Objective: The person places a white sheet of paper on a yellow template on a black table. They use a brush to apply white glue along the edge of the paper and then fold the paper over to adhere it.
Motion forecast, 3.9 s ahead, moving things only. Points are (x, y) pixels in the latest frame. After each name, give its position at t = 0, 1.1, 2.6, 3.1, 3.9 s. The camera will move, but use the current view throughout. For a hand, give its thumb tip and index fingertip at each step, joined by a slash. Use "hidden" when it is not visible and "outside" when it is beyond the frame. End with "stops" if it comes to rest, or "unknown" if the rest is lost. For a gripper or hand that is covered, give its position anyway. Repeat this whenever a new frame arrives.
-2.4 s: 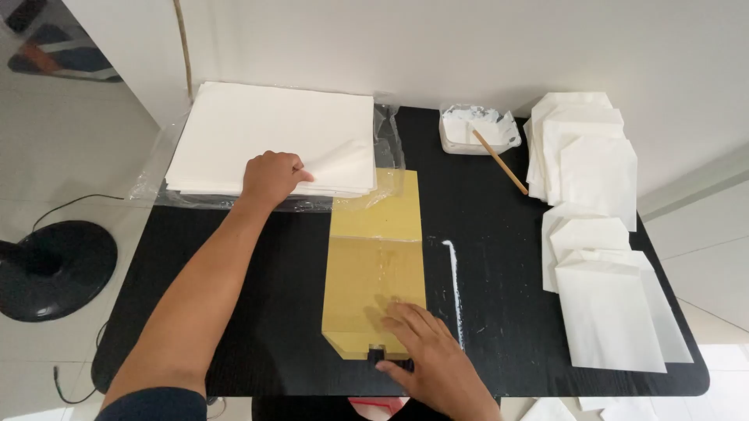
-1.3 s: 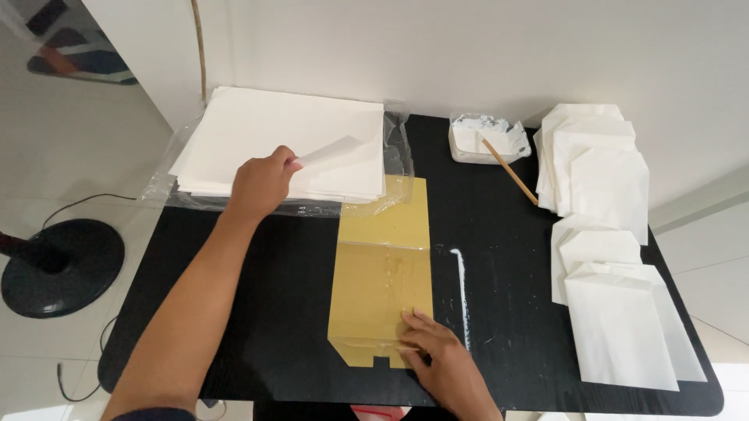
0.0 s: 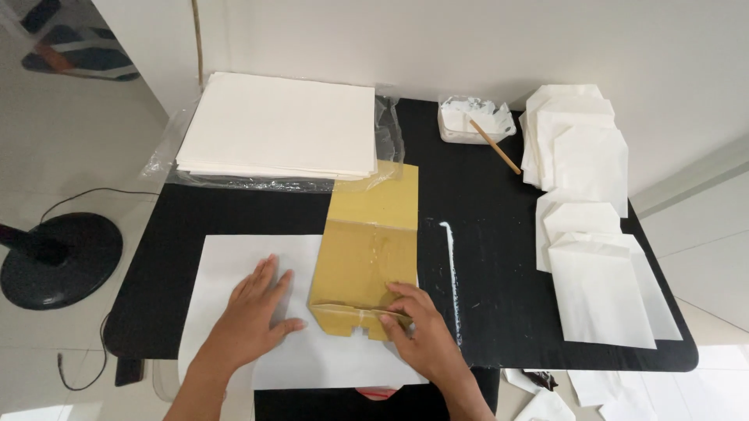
white sheet of paper: (307, 309) (334, 290) (340, 288) stops
left hand: (302, 322)/(290, 273) (334, 334)/(311, 253) (339, 334)/(317, 251) stops
right hand: (383, 319)/(387, 317) (395, 318)/(397, 317) stops

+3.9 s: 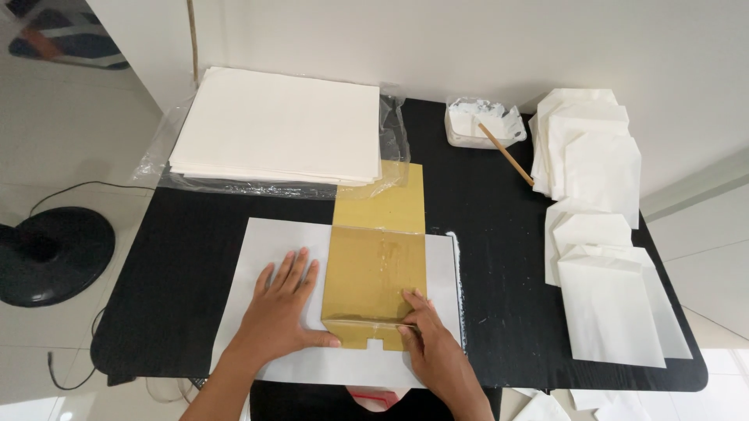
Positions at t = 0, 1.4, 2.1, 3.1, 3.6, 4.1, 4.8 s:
white sheet of paper: (339, 299) (341, 301) (342, 299) (343, 301) (344, 301) (341, 300) (365, 301)
yellow template: (377, 256) (378, 256) (379, 255) (380, 254) (382, 216) stops
left hand: (341, 342)/(315, 261) (341, 338)/(317, 261) (342, 338)/(326, 266) (341, 344)/(326, 264) (278, 385)/(263, 300) (231, 363)/(215, 287) (328, 258)/(309, 236)
right hand: (400, 331)/(402, 332) (403, 331)/(406, 333) (402, 334)/(401, 322) (395, 349)/(399, 321) (392, 350)/(400, 320) (391, 349)/(400, 320) (404, 352)/(400, 321)

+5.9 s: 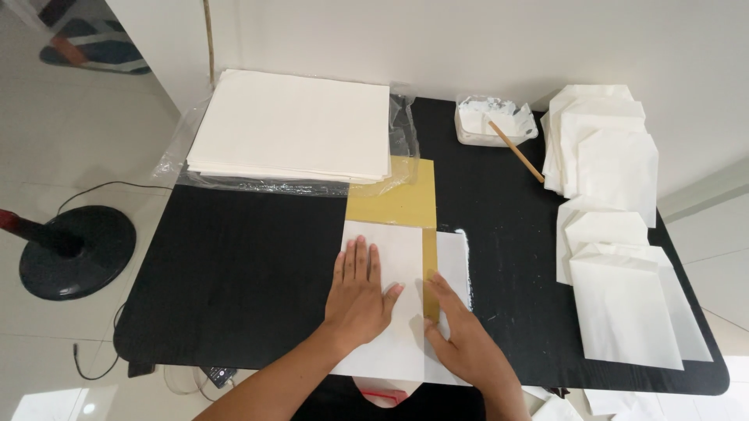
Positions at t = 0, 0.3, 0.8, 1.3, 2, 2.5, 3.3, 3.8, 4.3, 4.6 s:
left hand: (401, 284)/(374, 246) (403, 285)/(378, 247) (383, 390)/(352, 324) (377, 316)/(375, 268) (394, 323)/(391, 248) (394, 325)/(391, 248) (403, 324)/(403, 251) (432, 313)/(420, 252) (424, 313)/(425, 250) (426, 316)/(422, 250)
right hand: (426, 323)/(429, 278) (404, 291)/(403, 259) (406, 287)/(406, 254) (405, 288)/(406, 256) (418, 257)/(441, 218) (427, 256)/(444, 244) (428, 247)/(434, 221) (439, 259)/(437, 239) (435, 309)/(429, 280) (434, 318)/(428, 289)

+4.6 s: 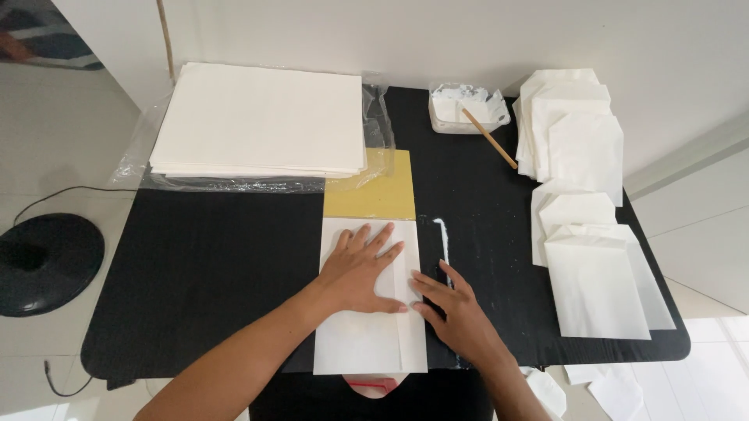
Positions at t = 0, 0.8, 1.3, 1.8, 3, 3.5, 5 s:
wooden glue brush: (489, 137) (489, 137) (489, 137) (489, 137) (489, 137) (489, 137) (503, 116)
left hand: (408, 309)/(403, 243) (405, 312)/(401, 240) (408, 313)/(397, 240) (404, 308)/(397, 236) (404, 306)/(424, 260) (405, 306)/(423, 260) (403, 300)/(433, 263)
right hand: (417, 310)/(410, 281) (421, 352)/(415, 307) (416, 253)/(413, 235) (418, 342)/(425, 280) (491, 321)/(537, 289) (526, 283)/(572, 256) (506, 123)/(503, 116)

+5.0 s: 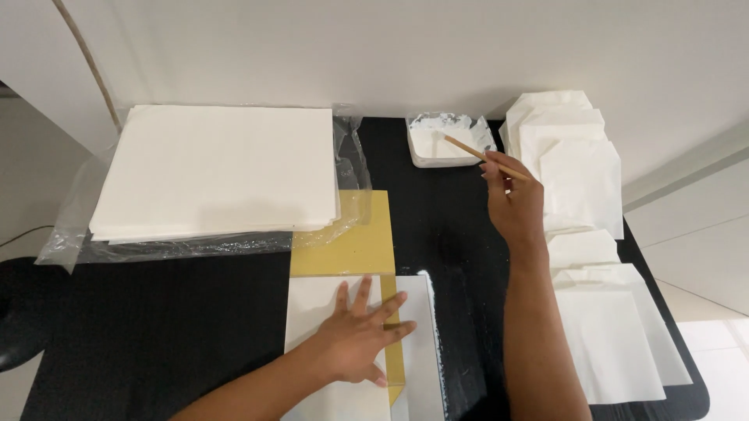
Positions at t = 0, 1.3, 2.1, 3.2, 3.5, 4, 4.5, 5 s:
wooden glue brush: (486, 158) (504, 158) (507, 163) (528, 224) (526, 224) (507, 223) stops
right hand: (490, 164)/(486, 154) (532, 158)/(520, 157) (540, 156)/(527, 165) (559, 204)/(534, 201) (539, 210)/(515, 209) (490, 222)/(482, 218) (486, 222)/(481, 225) (480, 227)/(471, 229)

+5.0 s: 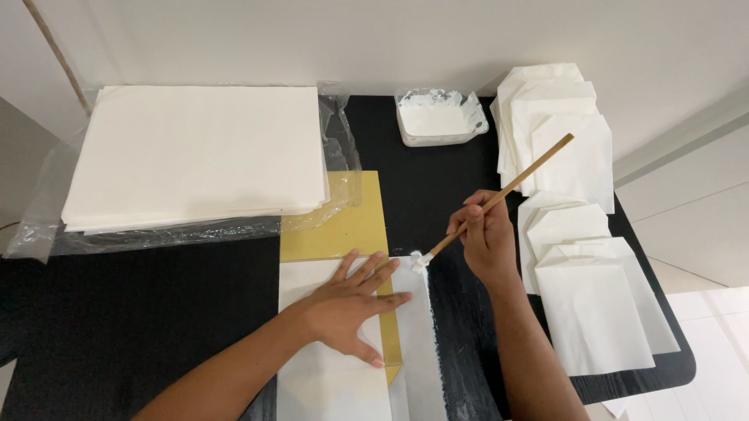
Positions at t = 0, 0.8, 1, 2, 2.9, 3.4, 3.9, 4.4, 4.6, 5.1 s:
wooden glue brush: (495, 200) (522, 243) (511, 256) (524, 270) (511, 274) (505, 270) (507, 278) (560, 338) (552, 356) (556, 369)
left hand: (384, 366)/(412, 298) (382, 368)/(411, 297) (385, 375)/(406, 301) (384, 377)/(407, 308) (385, 375)/(408, 313) (384, 376)/(408, 312) (384, 377)/(400, 280) (383, 377)/(402, 283) (382, 376)/(402, 283) (382, 371)/(407, 288)
right hand: (474, 205)/(464, 208) (473, 244)/(473, 245) (462, 251)/(463, 255) (474, 258)/(470, 262) (467, 277)/(466, 286) (460, 260)/(459, 266) (471, 285)/(467, 294) (483, 315)/(495, 314) (471, 321)/(473, 321) (479, 347)/(475, 348)

